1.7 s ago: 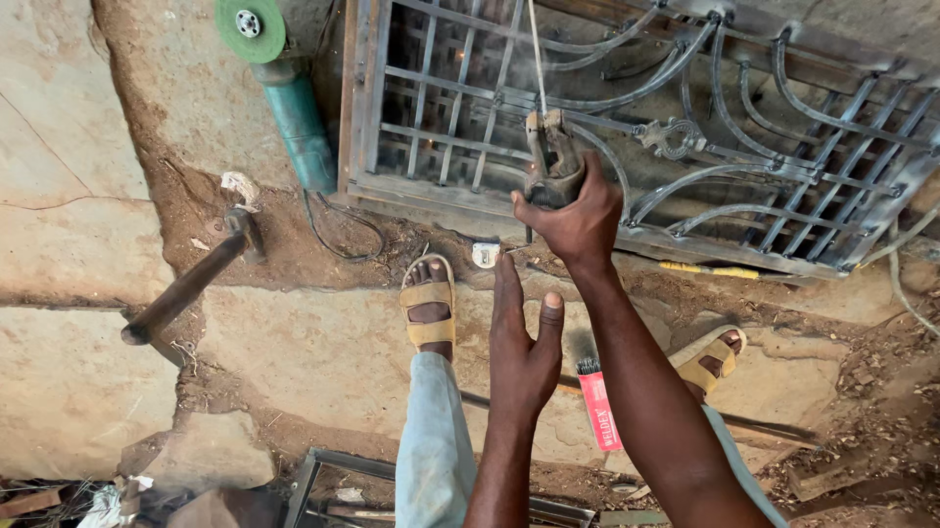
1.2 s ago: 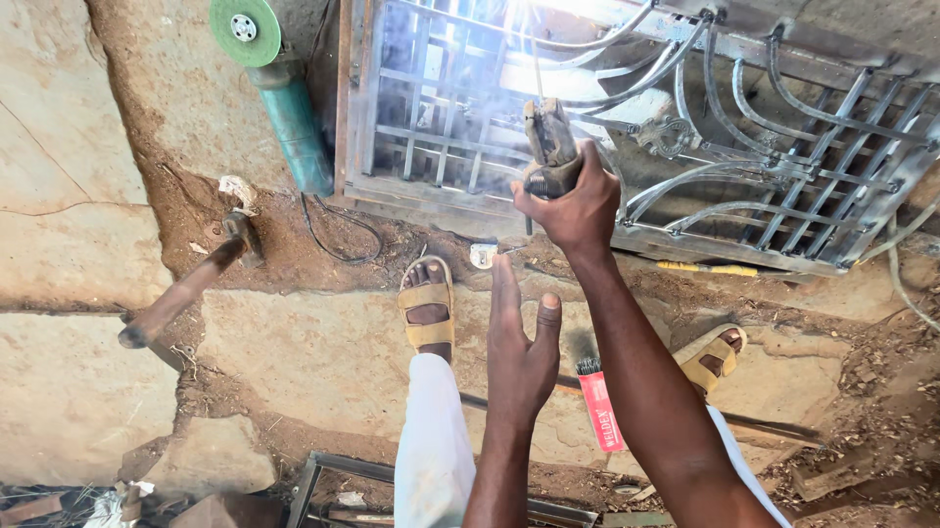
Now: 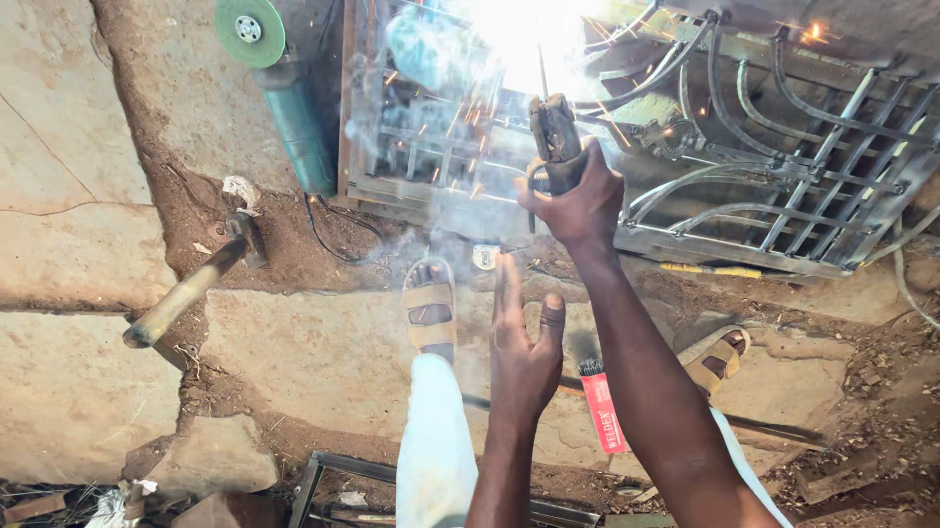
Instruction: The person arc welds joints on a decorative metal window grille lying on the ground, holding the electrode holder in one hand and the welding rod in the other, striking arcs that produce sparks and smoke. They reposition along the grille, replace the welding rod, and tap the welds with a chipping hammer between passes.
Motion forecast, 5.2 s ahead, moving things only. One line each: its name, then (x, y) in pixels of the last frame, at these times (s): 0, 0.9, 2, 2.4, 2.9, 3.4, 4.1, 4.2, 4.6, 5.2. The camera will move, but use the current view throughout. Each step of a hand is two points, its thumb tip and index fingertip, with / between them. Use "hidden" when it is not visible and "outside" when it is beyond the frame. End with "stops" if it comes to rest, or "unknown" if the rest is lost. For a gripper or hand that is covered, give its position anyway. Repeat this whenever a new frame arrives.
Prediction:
black electrode holder with clamped welding rod: (557, 144) (507, 107) (494, 62) (497, 60) (500, 55) (502, 53) stops
right hand: (516, 187)/(572, 163) (463, 161)/(507, 113) (461, 126)/(498, 76) (464, 120)/(497, 81) (464, 113)/(499, 73) (468, 114)/(503, 73) (468, 110)/(502, 70) (470, 114)/(497, 64) (473, 104)/(509, 70) (471, 114)/(503, 63)

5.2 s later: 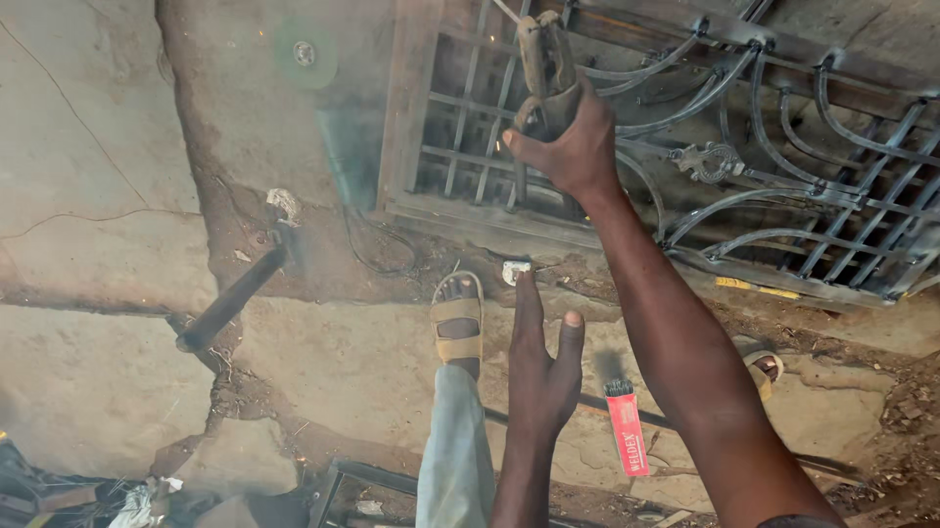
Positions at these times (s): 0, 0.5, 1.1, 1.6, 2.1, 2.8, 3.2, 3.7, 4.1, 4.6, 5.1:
right hand: (509, 135)/(543, 87) (507, 133)/(540, 78) (507, 130)/(525, 103) (498, 132)/(532, 96) stops

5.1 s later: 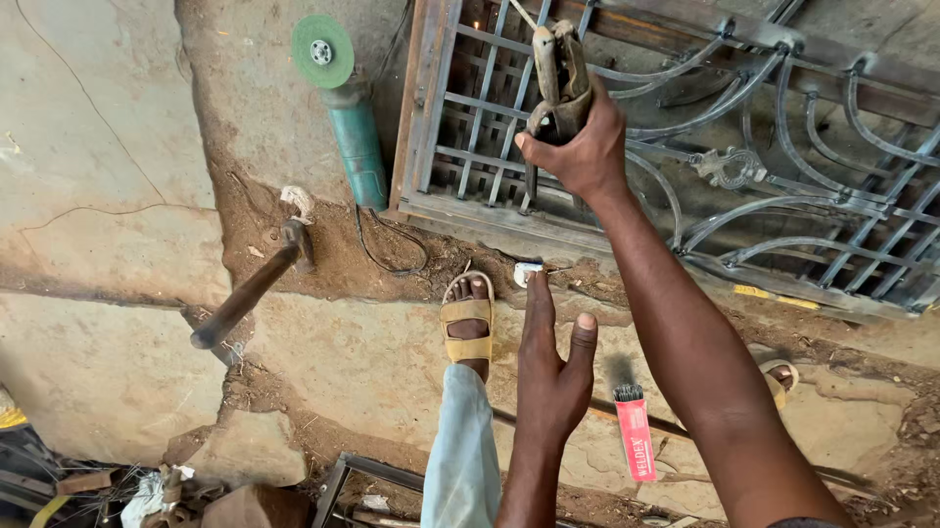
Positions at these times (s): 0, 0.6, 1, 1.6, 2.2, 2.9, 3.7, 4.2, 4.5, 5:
black electrode holder with clamped welding rod: (562, 84) (557, 83) (551, 79) (553, 81) (552, 80) (590, 131) (555, 240) (524, 248) stops
left hand: (590, 314)/(537, 272) (590, 314)/(539, 272) (591, 314)/(539, 272) (591, 314)/(536, 271) (589, 314)/(535, 272) (587, 317)/(535, 276) (594, 358)/(529, 327) (592, 356)/(529, 326) (596, 357)/(530, 320) (598, 356)/(533, 316)
right hand: (518, 132)/(552, 92) (513, 132)/(547, 96) (515, 133)/(548, 95) (513, 134)/(548, 96) (516, 131)/(548, 95) (534, 177)/(581, 115) (521, 279)/(549, 238) (498, 288)/(529, 254) stops

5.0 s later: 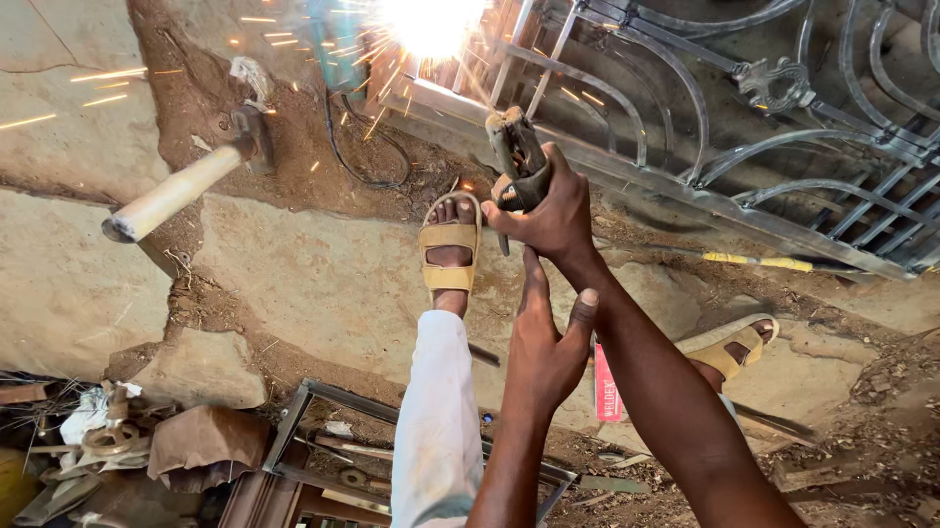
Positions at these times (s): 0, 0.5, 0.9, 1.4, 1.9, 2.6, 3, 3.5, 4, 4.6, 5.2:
black electrode holder with clamped welding rod: (520, 160) (519, 157) (528, 161) (529, 97) (532, 101) (531, 98) (529, 96) (539, 92) (545, 27) (546, 21) (543, 17)
right hand: (484, 206)/(522, 170) (483, 206)/(522, 171) (489, 201)/(528, 160) (486, 147)/(536, 113) (491, 148)/(536, 116) (491, 147)/(530, 114) (492, 147)/(533, 104) (491, 133)/(535, 80) (494, 76)/(548, 35) (500, 73)/(555, 28) (498, 70)/(547, 29)

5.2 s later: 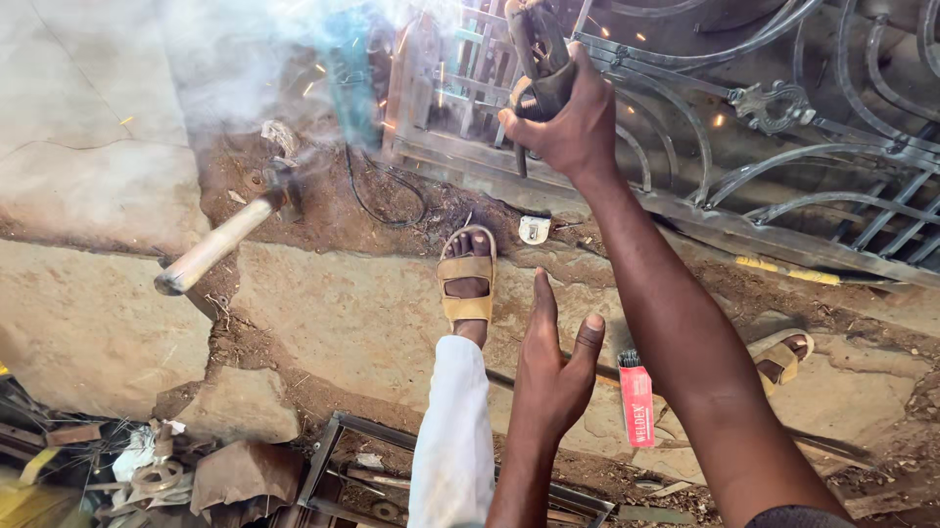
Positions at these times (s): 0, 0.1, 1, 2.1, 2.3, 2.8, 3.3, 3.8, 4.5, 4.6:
black electrode holder with clamped welding rod: (540, 62) (541, 62) (564, 83) (586, 180) (586, 179) (588, 169) (586, 161) (586, 163) (602, 180) (611, 185)
right hand: (502, 112)/(545, 71) (502, 113)/(553, 61) (509, 127)/(552, 78) (559, 218)/(583, 189) (559, 220)/(583, 196) (560, 205)/(582, 181) (560, 195)/(575, 172) (560, 195)/(575, 175) (573, 221)/(598, 185) (579, 225)/(609, 199)

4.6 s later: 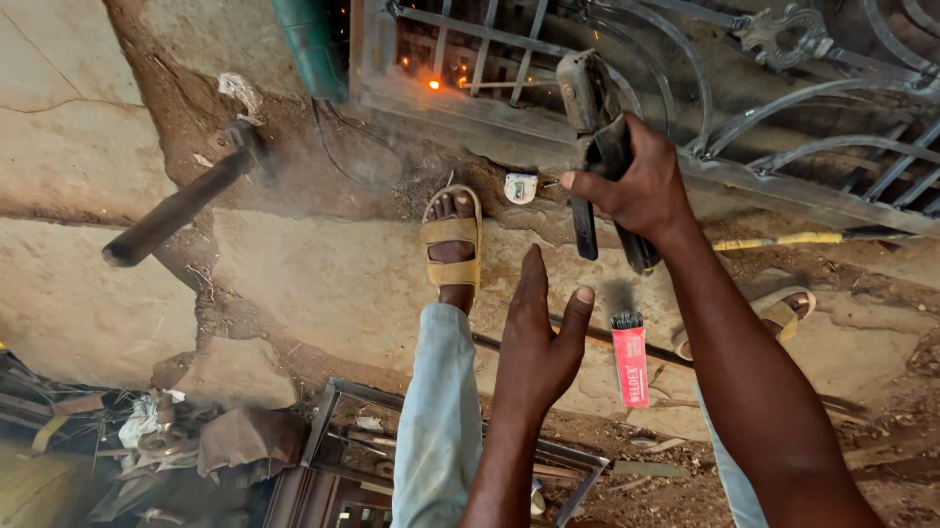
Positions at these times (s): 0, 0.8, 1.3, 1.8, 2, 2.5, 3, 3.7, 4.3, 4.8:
black electrode holder with clamped welding rod: (602, 136) (592, 145) (594, 149) (589, 144) (585, 143) (600, 149) (610, 167) (592, 159) stops
right hand: (568, 181)/(600, 152) (560, 185)/(584, 163) (561, 184)/(576, 152) (557, 180)/(579, 151) (552, 184)/(572, 153) (560, 190)/(592, 159) (598, 198)/(600, 165) (558, 192)/(580, 168) stops

